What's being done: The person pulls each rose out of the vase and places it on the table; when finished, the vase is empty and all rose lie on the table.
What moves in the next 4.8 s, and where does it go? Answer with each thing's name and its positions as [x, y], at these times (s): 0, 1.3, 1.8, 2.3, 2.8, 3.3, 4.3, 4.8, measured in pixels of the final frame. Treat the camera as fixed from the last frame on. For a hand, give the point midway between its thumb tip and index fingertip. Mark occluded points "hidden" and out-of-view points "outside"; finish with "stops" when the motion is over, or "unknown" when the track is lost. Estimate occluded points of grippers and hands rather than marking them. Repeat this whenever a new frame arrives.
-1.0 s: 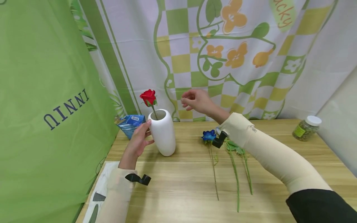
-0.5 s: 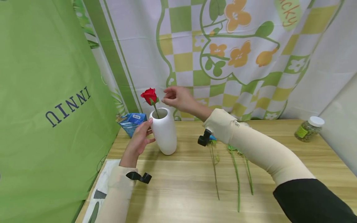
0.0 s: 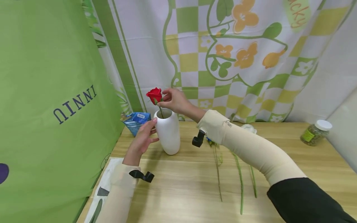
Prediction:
red rose: [155, 96] [150, 95] [155, 91] [163, 79] [162, 69] [159, 57] [169, 29] [187, 13]
right hand: [163, 100] [157, 100] [161, 96] [166, 86] [166, 77] [163, 64] [172, 40] [185, 28]

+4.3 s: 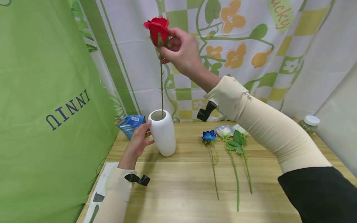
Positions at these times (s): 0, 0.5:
red rose: [158, 32] [175, 16]
right hand: [162, 43] [174, 31]

